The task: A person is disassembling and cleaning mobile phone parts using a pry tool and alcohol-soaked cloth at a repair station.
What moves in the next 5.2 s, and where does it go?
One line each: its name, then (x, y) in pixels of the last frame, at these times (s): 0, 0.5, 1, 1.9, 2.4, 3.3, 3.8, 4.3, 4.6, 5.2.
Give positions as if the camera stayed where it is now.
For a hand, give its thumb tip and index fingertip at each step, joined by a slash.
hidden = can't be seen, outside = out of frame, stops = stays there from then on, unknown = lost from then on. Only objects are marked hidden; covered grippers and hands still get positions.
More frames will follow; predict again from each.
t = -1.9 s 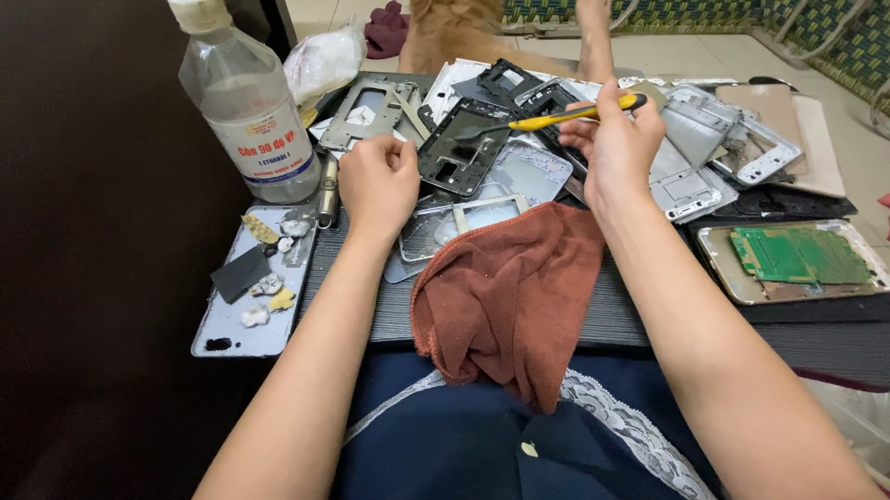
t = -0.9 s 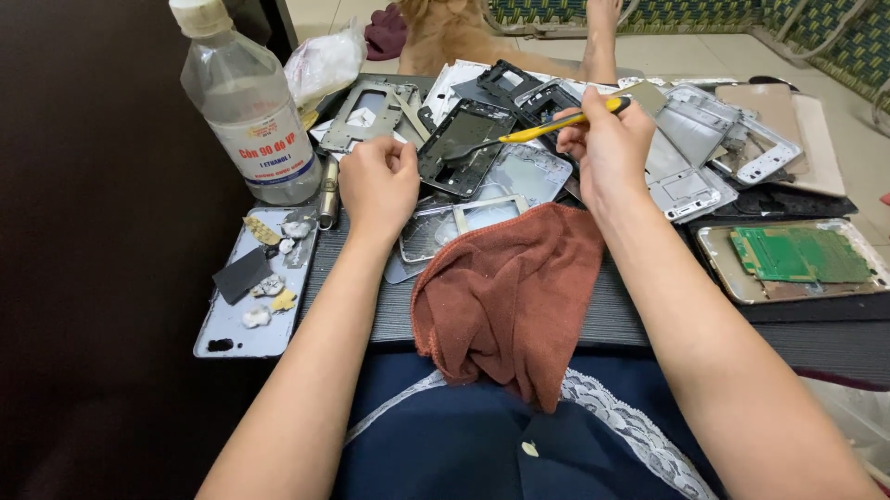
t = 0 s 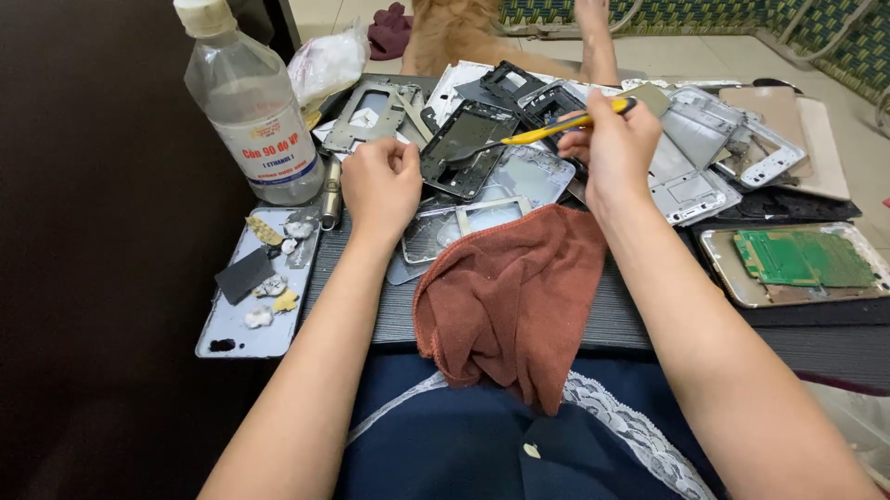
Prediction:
yellow-handled toothbrush: (541, 132) (537, 133) (538, 132) (546, 127) (562, 115) (557, 110) (547, 119) (538, 123) (534, 120) (554, 110)
right hand: (599, 94)/(596, 102) (589, 92)/(593, 101) (593, 90)/(595, 102) (602, 88)/(607, 98) (614, 82)/(615, 95) (606, 83)/(603, 96) (601, 85)/(592, 98) (593, 86)/(587, 100) (590, 82)/(584, 99) (603, 87)/(600, 92)

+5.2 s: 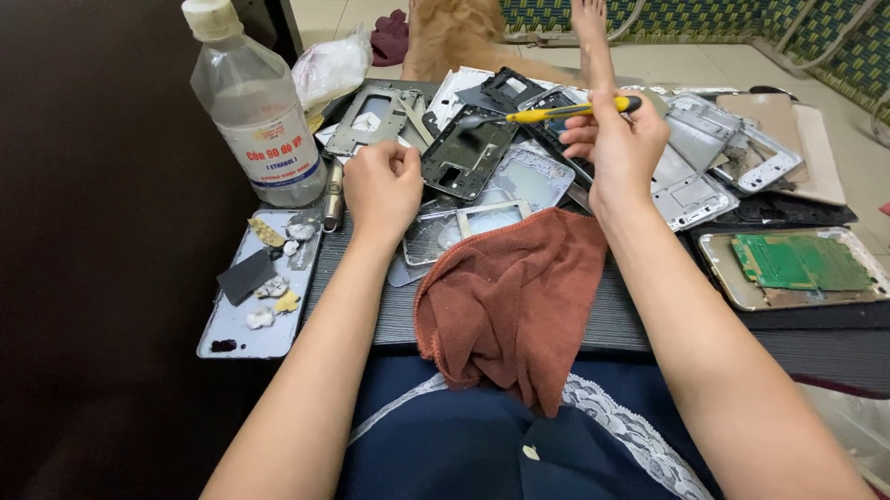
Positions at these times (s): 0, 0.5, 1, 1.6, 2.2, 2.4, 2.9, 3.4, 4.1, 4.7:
yellow-handled toothbrush: (552, 112) (561, 96) (555, 131) stops
reddish-brown cloth: (510, 303) (510, 303) (510, 303) (493, 256) (494, 282) (493, 282) (523, 275) (522, 283) (521, 291) (517, 289)
black phone mid-frame: (467, 153) (465, 148) (466, 149) (444, 137) (491, 133) (437, 158) (455, 171) (448, 196) (446, 188) (443, 202)
right hand: (601, 91)/(598, 95) (569, 130)/(560, 130) (466, 288)/(477, 238) (499, 87)/(503, 109) (440, 188)/(432, 181) (451, 187)/(440, 192) (484, 134)/(491, 132) (454, 168)/(435, 159) (464, 163)/(439, 149) (473, 147)/(439, 133)

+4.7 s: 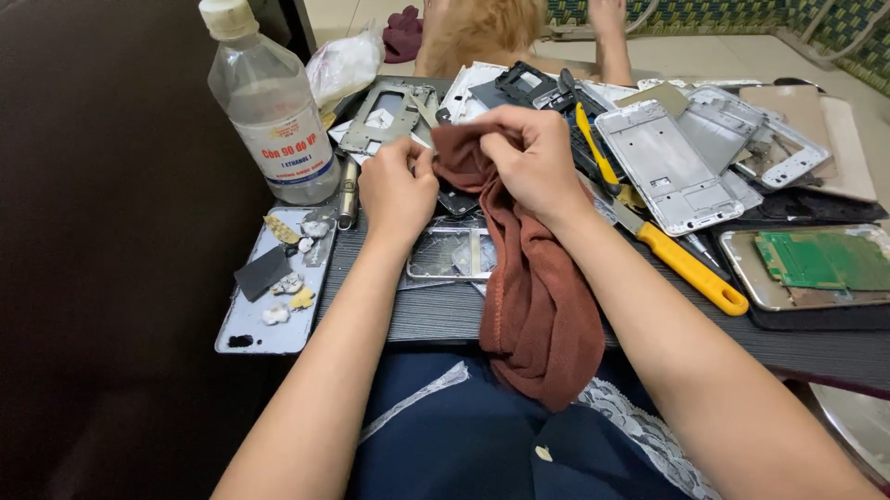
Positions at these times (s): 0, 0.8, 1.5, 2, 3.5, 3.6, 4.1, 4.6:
black phone mid-frame: (460, 200) (461, 199) (455, 201) (460, 181) (460, 202) stops
left hand: (425, 156)/(429, 166) (412, 146)/(404, 147) (412, 147)/(407, 153) (412, 147)/(412, 153) (431, 160)/(426, 174) stops
right hand: (492, 146)/(458, 131) (456, 175)/(435, 165) (463, 176)/(440, 163) (481, 174)/(475, 193) (481, 149)/(479, 160) (481, 151)/(484, 162) (500, 160)/(515, 157) (488, 162)/(500, 163)

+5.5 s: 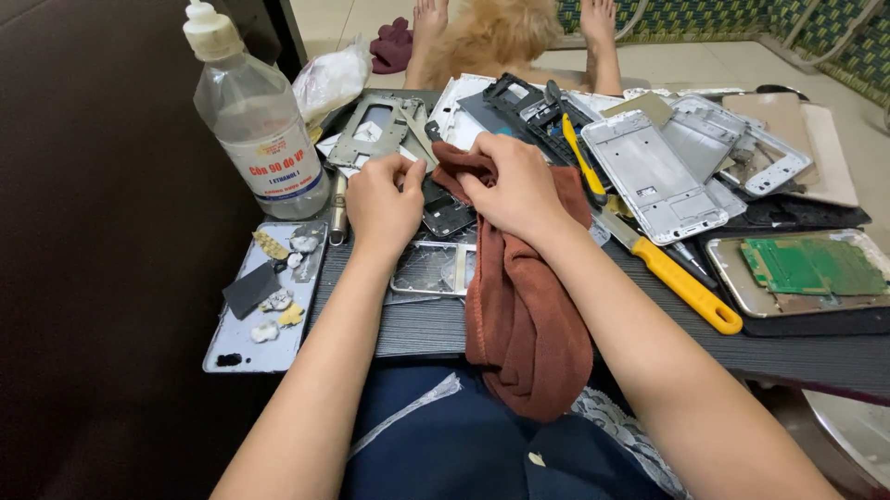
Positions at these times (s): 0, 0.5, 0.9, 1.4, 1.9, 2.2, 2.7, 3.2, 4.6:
right hand: (466, 181)/(474, 173) (467, 180)/(474, 172) (472, 178)/(482, 167) (476, 174)/(478, 172) (473, 177)/(473, 172) (462, 189)/(461, 181) (459, 191)/(457, 180) (457, 188)/(455, 180) (465, 180)/(472, 175)

